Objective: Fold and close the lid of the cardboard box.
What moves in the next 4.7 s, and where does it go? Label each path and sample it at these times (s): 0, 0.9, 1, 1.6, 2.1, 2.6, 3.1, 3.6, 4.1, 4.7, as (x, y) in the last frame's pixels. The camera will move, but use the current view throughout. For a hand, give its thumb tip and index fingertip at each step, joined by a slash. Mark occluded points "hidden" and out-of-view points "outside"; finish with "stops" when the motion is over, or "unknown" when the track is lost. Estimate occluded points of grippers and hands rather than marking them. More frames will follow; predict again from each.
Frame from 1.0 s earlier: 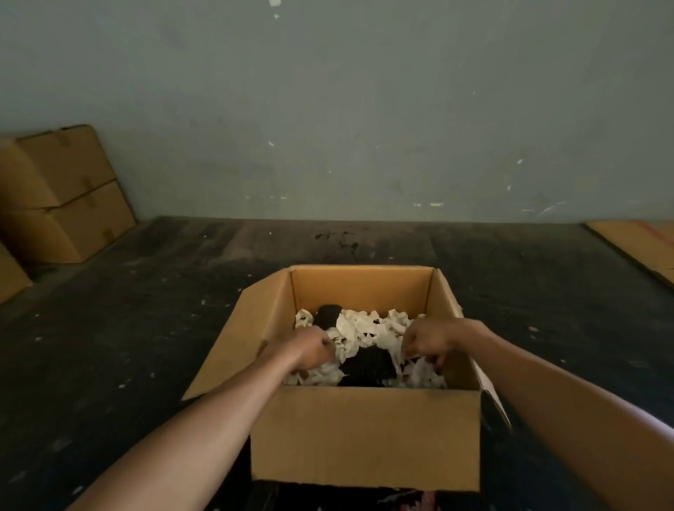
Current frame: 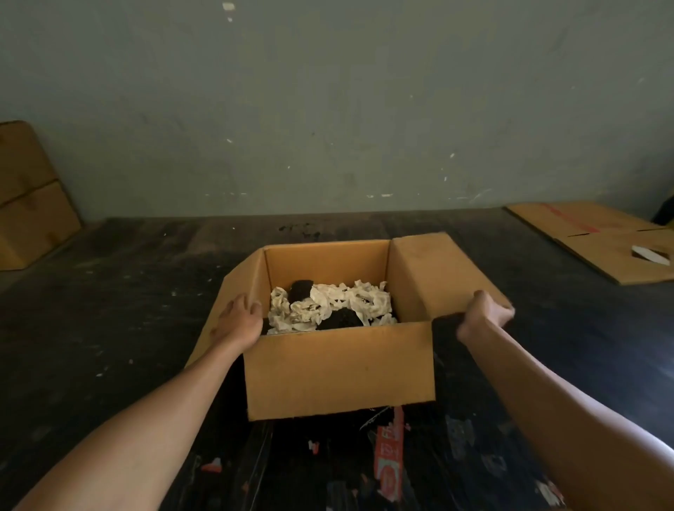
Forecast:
brown cardboard box with red print: (335, 327) (330, 326) (330, 326) (334, 325) (334, 320) (334, 314) (335, 314) (338, 313) (338, 308) (338, 319)
left hand: (257, 301)/(244, 294) (210, 254)/(203, 244) (252, 252)/(242, 237) (318, 332)/(313, 325) (240, 262)/(272, 280) (280, 271)/(262, 260) (277, 273)/(255, 264) (278, 272)/(257, 265) (269, 272)/(238, 260) (281, 282)/(267, 269)
right hand: (474, 292)/(505, 306) (337, 328)/(344, 306) (336, 329)/(342, 308) (434, 348)/(403, 307) (420, 312)/(412, 311) (390, 276)/(409, 253) (382, 231)/(387, 246) (385, 193)/(388, 208) (387, 221)/(381, 220) (363, 281)/(374, 263)

